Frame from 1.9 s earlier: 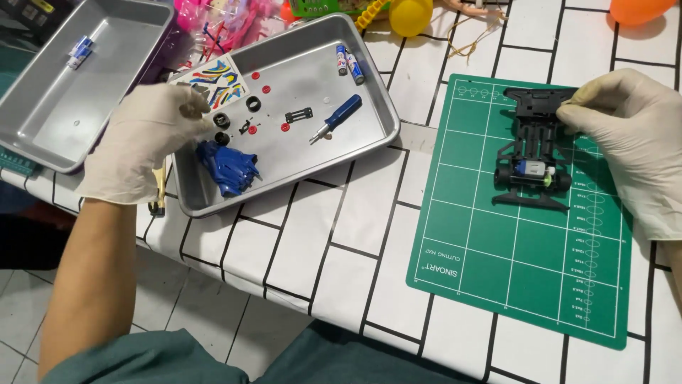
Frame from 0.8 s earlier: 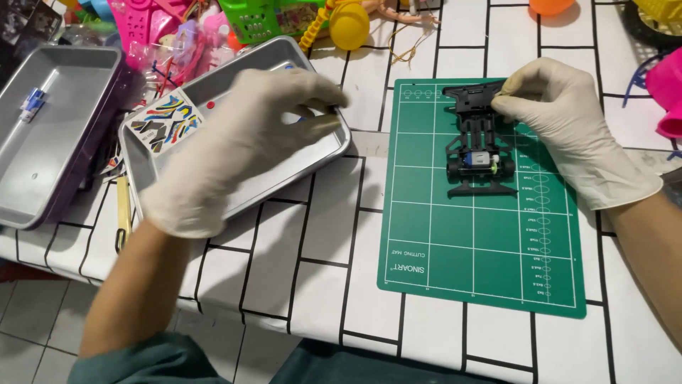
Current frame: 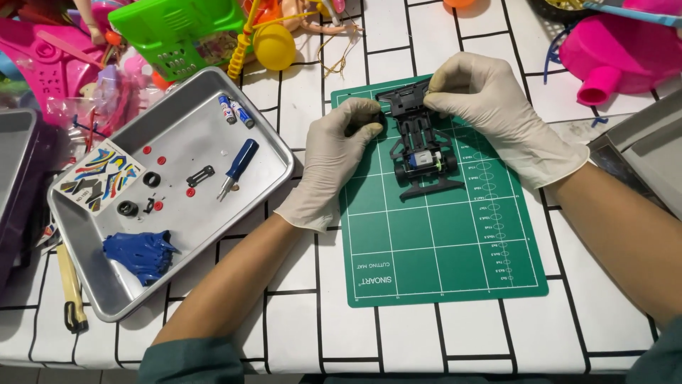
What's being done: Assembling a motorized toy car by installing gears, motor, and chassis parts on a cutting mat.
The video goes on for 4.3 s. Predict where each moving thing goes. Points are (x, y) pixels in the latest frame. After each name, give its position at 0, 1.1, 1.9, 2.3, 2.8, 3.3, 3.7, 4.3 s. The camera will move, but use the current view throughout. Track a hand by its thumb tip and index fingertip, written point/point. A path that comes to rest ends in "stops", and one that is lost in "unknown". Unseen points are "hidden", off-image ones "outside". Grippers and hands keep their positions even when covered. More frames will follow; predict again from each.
right hand: (424, 102)/(432, 91) (423, 101)/(423, 90) (431, 103)/(422, 88) (431, 107)/(424, 93) stops

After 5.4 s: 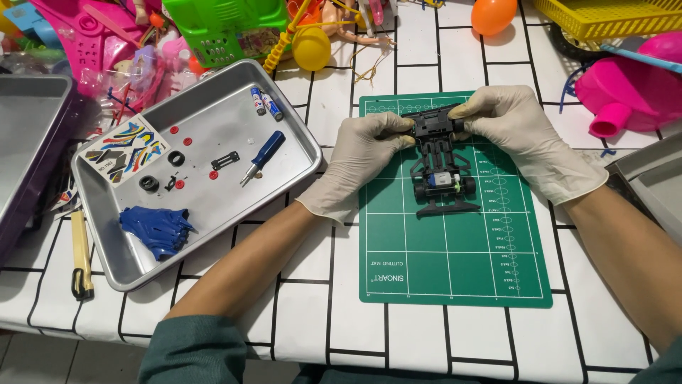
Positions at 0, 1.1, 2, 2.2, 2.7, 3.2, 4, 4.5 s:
black toy car chassis: (440, 160) (438, 159) (437, 156) (438, 156) (438, 155) (445, 146) stops
small black wheel hub: hidden hidden (407, 129) (408, 129) (409, 129) (419, 117) stops
black rubber tire: (176, 158) (176, 158) (176, 158) (176, 160) (280, 139) (411, 114) stops
left hand: (415, 142)/(412, 125) (414, 144)/(412, 126) (180, 158)/(174, 140) (180, 162)/(176, 139) (176, 149)/(182, 136) (410, 114)/(416, 91) (421, 128)/(417, 103) (413, 128)/(414, 105)
right hand: (459, 126)/(455, 115) (457, 126)/(455, 114) (467, 113)/(452, 110) (466, 111)/(455, 110) (460, 115)/(453, 105) (462, 109)/(463, 95) (453, 118)/(459, 98) (461, 109)/(461, 96)

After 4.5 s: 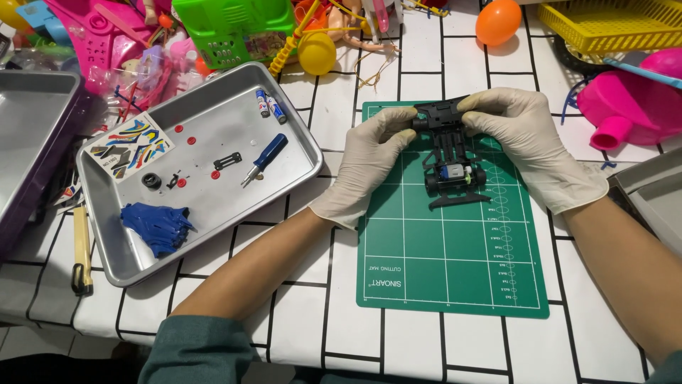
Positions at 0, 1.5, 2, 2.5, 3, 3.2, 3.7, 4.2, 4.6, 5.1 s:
right hand: (462, 118)/(462, 105) (458, 125)/(455, 108) (457, 128)/(461, 108) (456, 130)/(461, 110) (456, 131)/(459, 112) (452, 131)/(454, 112) (474, 95)/(470, 85) (420, 144)/(431, 124) (421, 144)/(430, 127) (419, 143)/(430, 130)

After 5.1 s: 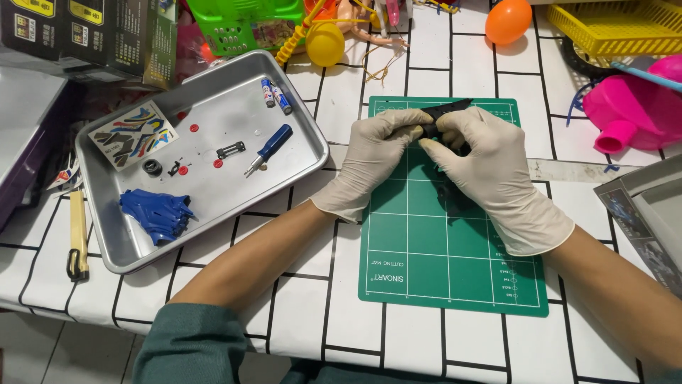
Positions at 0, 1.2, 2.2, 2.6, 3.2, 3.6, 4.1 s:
black toy car chassis: (452, 147) (450, 128) stops
left hand: (425, 129)/(431, 117) (426, 126)/(421, 115) (423, 124)/(412, 115) (432, 127)/(421, 104) (428, 128)/(422, 110) (429, 134)/(419, 101) (430, 136)/(423, 102)
right hand: (428, 139)/(440, 126) (430, 135)/(441, 120) (431, 130)/(442, 120) stops

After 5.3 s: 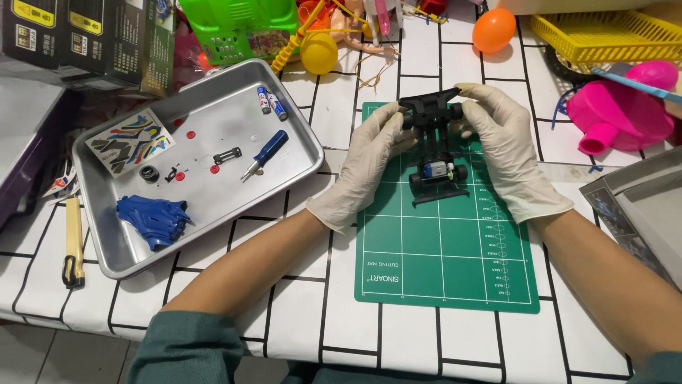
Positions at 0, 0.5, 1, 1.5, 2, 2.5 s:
left hand: (402, 113)/(411, 102) (410, 117)/(415, 108) (412, 122)/(416, 113) (414, 126)/(416, 115) (410, 120)/(400, 97) (401, 126)/(400, 100)
right hand: (460, 101)/(458, 87) (460, 106)/(459, 103) (453, 111)/(456, 109) (456, 114)/(458, 112) (455, 111)/(454, 105) (447, 120)/(449, 96)

